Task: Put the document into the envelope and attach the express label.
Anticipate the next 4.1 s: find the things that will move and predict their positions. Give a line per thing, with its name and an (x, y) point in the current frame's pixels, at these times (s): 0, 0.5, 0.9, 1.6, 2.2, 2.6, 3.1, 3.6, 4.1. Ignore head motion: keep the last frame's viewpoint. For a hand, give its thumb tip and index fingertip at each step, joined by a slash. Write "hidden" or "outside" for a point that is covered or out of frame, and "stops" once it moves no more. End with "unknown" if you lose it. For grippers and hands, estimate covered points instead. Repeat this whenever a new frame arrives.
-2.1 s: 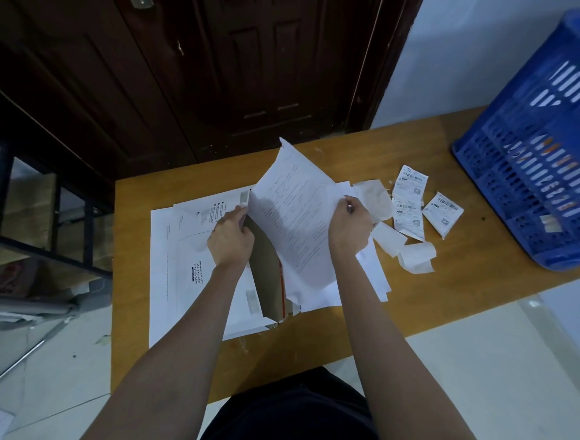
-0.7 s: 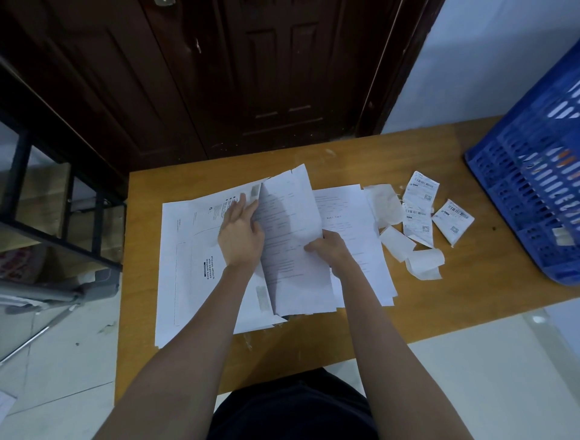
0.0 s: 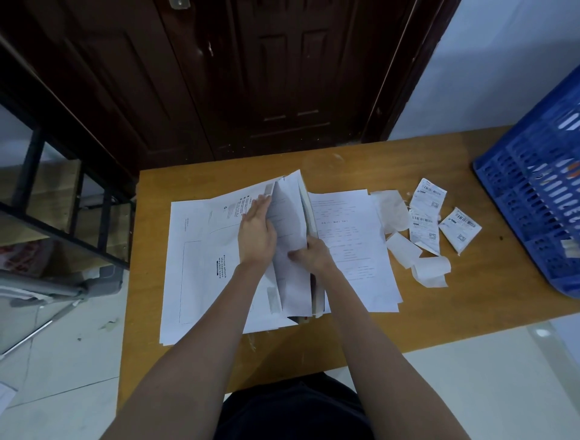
printed document sheet: (288, 243) (280, 229) hidden hidden hidden hidden hidden hidden hidden
white cardboard envelope: (231, 259) (236, 258) (239, 259) (289, 264) (286, 270) stops
left hand: (263, 218)/(266, 194) (265, 216)/(267, 192) (264, 215)/(264, 192) (276, 240)/(270, 209) (270, 255)/(261, 230) (262, 245)/(259, 239) (255, 247)/(246, 237) (258, 246)/(246, 239) (258, 247)/(243, 242)
right hand: (290, 256)/(289, 246) (276, 268)/(277, 266) (292, 239)/(298, 242) (301, 207)/(293, 195) (294, 230)/(299, 233) (294, 232)/(294, 241) (312, 234)/(308, 234) stops

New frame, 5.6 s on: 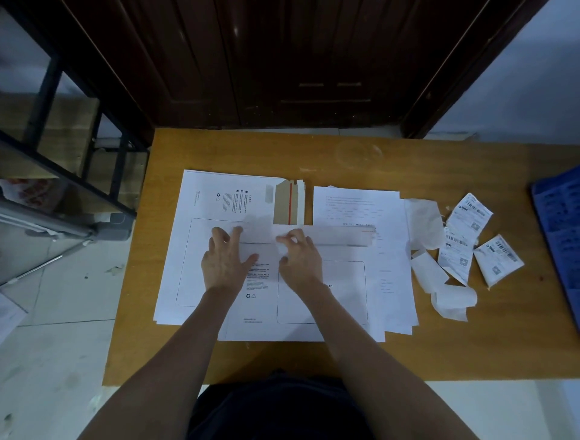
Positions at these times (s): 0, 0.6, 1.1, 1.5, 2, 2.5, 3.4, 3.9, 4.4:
left hand: (255, 257)/(235, 233) (237, 259)/(242, 246) (232, 258)/(242, 241) (246, 244)/(245, 227) (347, 270)/(353, 242) (354, 275)/(353, 240) (345, 271)/(353, 241) (342, 250)/(350, 231) (414, 262)/(410, 262)
right hand: (288, 256)/(278, 238) (253, 257)/(251, 236) (259, 263)/(250, 238) (302, 239)/(292, 215) (353, 272)/(361, 242) (349, 266)/(353, 240) (354, 265)/(358, 248) (360, 259)/(364, 242) (438, 283)/(444, 275)

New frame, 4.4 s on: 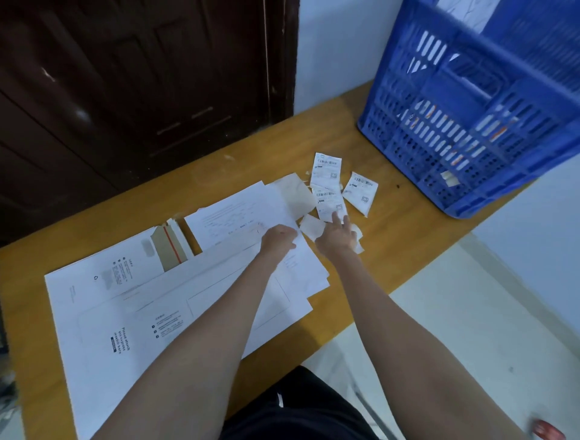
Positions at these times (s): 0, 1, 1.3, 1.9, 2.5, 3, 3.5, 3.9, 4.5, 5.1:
white express label: (330, 202) (296, 224) (272, 228) (264, 239) (252, 229) (250, 234) (248, 244) (251, 236) (248, 239) (245, 238)
left hand: (293, 231)/(295, 232) (272, 232)/(275, 233) (251, 239)/(253, 238) (231, 246)/(236, 242) (235, 243)/(237, 243) (237, 244)/(239, 245) (229, 245)/(230, 245) (244, 241)/(241, 246) (224, 247)/(227, 248) (221, 251)/(221, 251)
right hand: (324, 236)/(329, 226) (279, 245)/(275, 236) (259, 247)/(254, 242) (285, 250)/(286, 239) (247, 242)/(255, 225) (244, 244)/(242, 246) (246, 238)/(246, 244) (249, 243)/(250, 253) (232, 255)/(236, 260) (243, 254)/(244, 253)

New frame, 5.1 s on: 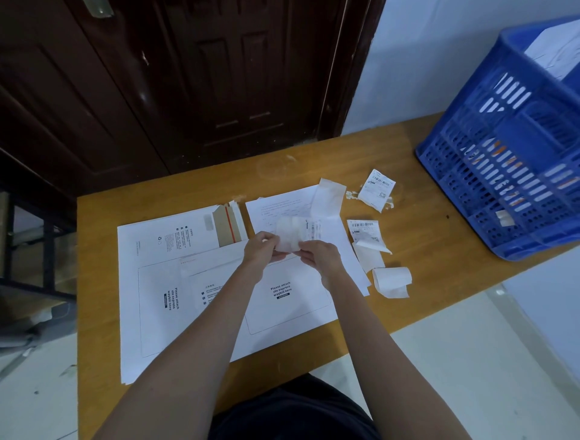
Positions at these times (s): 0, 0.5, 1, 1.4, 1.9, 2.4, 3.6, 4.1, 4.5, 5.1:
white express label: (296, 233) (295, 246) (294, 246) (290, 247) (286, 247) (292, 233) (286, 235) (288, 250) (290, 251) (289, 256)
left hand: (278, 239)/(278, 238) (291, 231)/(287, 239) (278, 236)/(279, 243) (286, 231)/(286, 235) (278, 229)/(277, 235) (295, 232)/(294, 235) (266, 221)/(270, 228) (289, 223)/(283, 231) (286, 237)/(282, 240) (281, 243)/(275, 242)
right hand: (299, 245)/(299, 245) (301, 233)/(303, 238) (309, 242)/(304, 241) (299, 237)/(300, 242) (304, 231)/(296, 239) (295, 240)/(291, 238) (294, 238)/(290, 230) (295, 236)/(298, 239) (300, 234)/(300, 234) (288, 234)/(297, 243)

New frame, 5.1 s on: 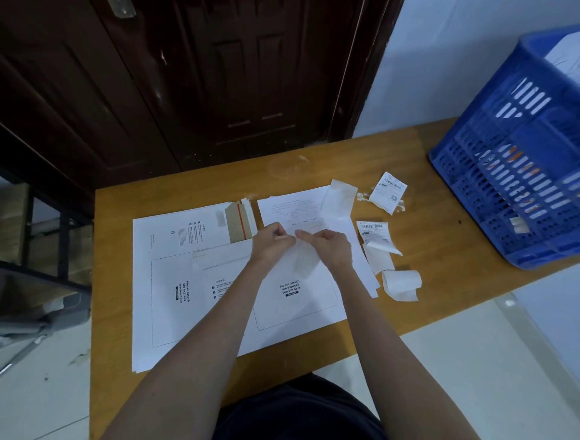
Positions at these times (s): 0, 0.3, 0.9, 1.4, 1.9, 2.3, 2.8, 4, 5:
white express label: (299, 254) (295, 251) (298, 242) (283, 247) (278, 239) (284, 244) (345, 239) (294, 267) (284, 272)
label backing paper: hidden hidden (309, 248) (303, 251) (312, 248) (316, 234) (345, 278) (365, 250) (365, 250)
left hand: (292, 241)/(286, 239) (300, 239)/(295, 239) (282, 227)/(282, 233) (285, 238)/(278, 225) (258, 228)/(259, 227) (266, 237)/(257, 234) (339, 226)/(342, 219) (292, 265)/(292, 265) (269, 271)/(275, 277)
right hand: (299, 232)/(308, 242) (302, 240)/(304, 244) (315, 232)/(314, 240) (306, 235)/(302, 237) (323, 243)/(319, 244) (319, 226)/(313, 230) (350, 256)/(338, 251) (290, 268)/(301, 262) (296, 261)/(303, 273)

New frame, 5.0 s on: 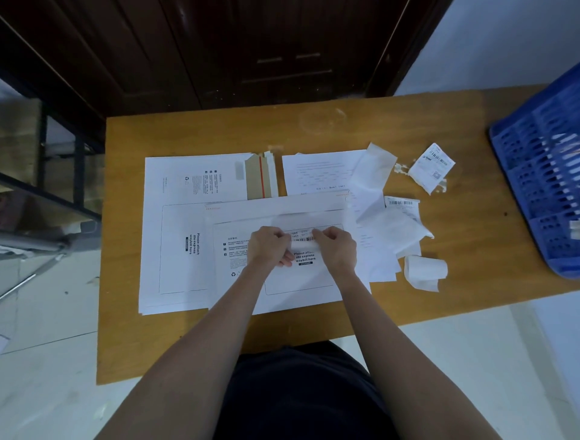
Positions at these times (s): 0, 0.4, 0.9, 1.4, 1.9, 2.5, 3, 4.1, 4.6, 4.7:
white express label: (302, 240) (300, 239) (302, 240) (301, 239) (300, 239) (298, 244) (302, 248) (304, 256) stops
left hand: (285, 237)/(291, 244) (282, 234)/(287, 244) (281, 234)/(286, 242) (284, 230)/(281, 244) (293, 228)/(281, 246) (296, 237)/(282, 245) (299, 250)/(281, 269) (303, 284)/(282, 288) (295, 289)/(281, 291) (298, 289)/(281, 291)
right hand: (316, 230)/(322, 244) (315, 228)/(317, 243) (314, 227)/(314, 240) (317, 227)/(321, 241) (307, 225)/(324, 235) (312, 233)/(324, 248) (320, 266)/(328, 275) (311, 283)/(334, 277) (325, 282)/(332, 279) (333, 284)/(332, 279)

